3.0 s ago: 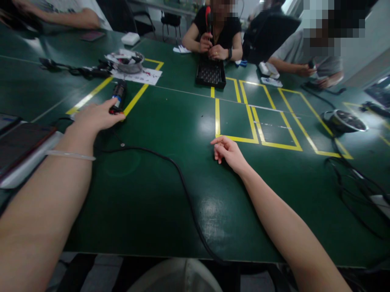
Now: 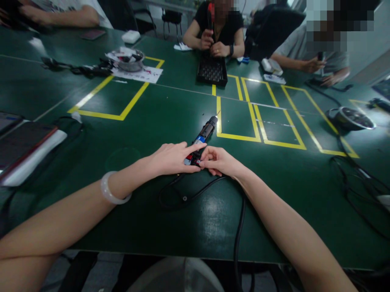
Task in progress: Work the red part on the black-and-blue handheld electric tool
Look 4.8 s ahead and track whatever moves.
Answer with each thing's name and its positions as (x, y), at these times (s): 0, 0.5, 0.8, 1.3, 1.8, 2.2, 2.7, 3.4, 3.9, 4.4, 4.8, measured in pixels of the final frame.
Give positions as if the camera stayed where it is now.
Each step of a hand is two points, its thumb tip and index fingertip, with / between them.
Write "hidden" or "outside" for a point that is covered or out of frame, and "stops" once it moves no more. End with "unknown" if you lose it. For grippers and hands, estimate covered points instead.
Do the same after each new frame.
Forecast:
black-and-blue corded electric tool: (200, 141) (201, 141) (201, 141) (201, 141) (187, 129) (144, 106) (133, 103) (118, 99) (130, 107) (185, 133) (196, 141)
left hand: (201, 168)/(204, 143) (200, 168)/(204, 143) (201, 167)/(203, 143) (202, 163)/(204, 143) (190, 148)/(190, 130) (153, 119)/(147, 107) unknown
right hand: (198, 165)/(204, 160) (196, 163)/(203, 160) (195, 164)/(202, 159) (195, 160)/(202, 161) (211, 142)/(215, 150) (212, 142)/(214, 150) (210, 143)/(212, 150) (209, 145)/(211, 151) (208, 144)/(211, 151) (200, 154)/(201, 154) (189, 163)/(194, 161)

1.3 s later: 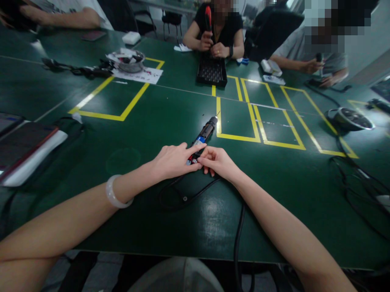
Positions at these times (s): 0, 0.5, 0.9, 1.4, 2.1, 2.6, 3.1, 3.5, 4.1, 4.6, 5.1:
black-and-blue corded electric tool: (201, 142) (187, 129) (145, 107) (133, 104) (119, 100) (131, 108) (185, 134) (196, 141) stops
left hand: (202, 163)/(204, 143) (190, 148)/(190, 131) (153, 120)/(147, 108) unknown
right hand: (196, 160)/(202, 162) (211, 143)/(215, 151) (211, 143)/(214, 150) (210, 144)/(212, 151) (209, 145)/(211, 151) (208, 145)/(211, 151) (200, 155)/(201, 155) (189, 163)/(194, 162) (195, 167)/(200, 162) (193, 166)/(199, 163) (192, 165)/(198, 163)

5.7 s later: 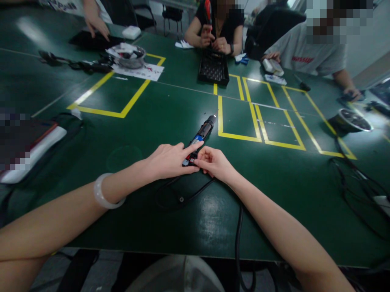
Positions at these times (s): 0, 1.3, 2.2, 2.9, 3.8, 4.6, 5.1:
black-and-blue corded electric tool: (199, 140) (142, 104) hidden (160, 122) (196, 136) stops
left hand: (198, 167)/(201, 141) (153, 119)/(144, 104) unknown
right hand: (192, 162)/(200, 161) (215, 139)/(217, 150) (214, 141)/(215, 150) (212, 142)/(214, 152) (198, 155)/(202, 153) stops

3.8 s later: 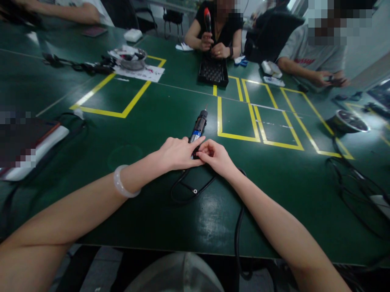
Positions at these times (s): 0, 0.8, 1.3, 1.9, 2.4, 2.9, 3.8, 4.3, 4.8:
black-and-blue corded electric tool: (196, 135) (197, 136) (197, 135) (197, 135) (197, 135) (193, 133) (143, 107) (119, 95) (140, 109)
left hand: (205, 159)/(204, 136) (203, 163)/(204, 137) (203, 162)/(204, 137) (206, 161)/(204, 137) (203, 157)/(203, 137) (199, 153)/(198, 134) unknown
right hand: (197, 154)/(202, 152) (198, 153)/(203, 153) (198, 153)/(204, 153) (199, 151)/(203, 154) (209, 144)/(210, 148) (217, 139)/(218, 148) (212, 143)/(214, 150) stops

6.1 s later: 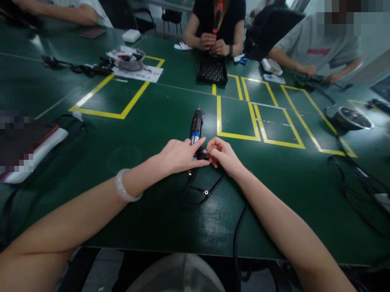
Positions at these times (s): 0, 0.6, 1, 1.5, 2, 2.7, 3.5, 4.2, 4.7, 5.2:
black-and-blue corded electric tool: (195, 136) (196, 137) (196, 136) (196, 137) (197, 136) (196, 137) (181, 133) hidden hidden (126, 106)
left hand: (209, 162)/(204, 137) (208, 162)/(205, 137) (207, 160)/(204, 137) (207, 160)/(204, 137) (208, 160)/(204, 137) (207, 158)/(204, 139) (187, 153)/(187, 137) unknown
right hand: (209, 153)/(209, 150) (206, 156)/(207, 153) (204, 156)/(206, 154) (204, 155)/(206, 153) (204, 152)/(206, 154) (209, 148)/(210, 151) (210, 144)/(212, 149) stops

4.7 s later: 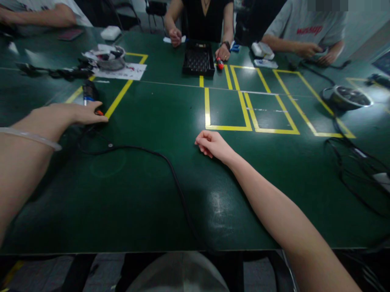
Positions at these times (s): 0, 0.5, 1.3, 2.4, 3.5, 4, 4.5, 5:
black-and-blue corded electric tool: hidden (105, 108) (184, 129) stops
right hand: (196, 140)/(197, 144) (194, 139)/(196, 146) (185, 148)/(189, 147) (182, 150)/(191, 147) (188, 147)/(190, 150) (191, 149)/(191, 149) (195, 144)/(196, 144) (192, 146)/(196, 147)

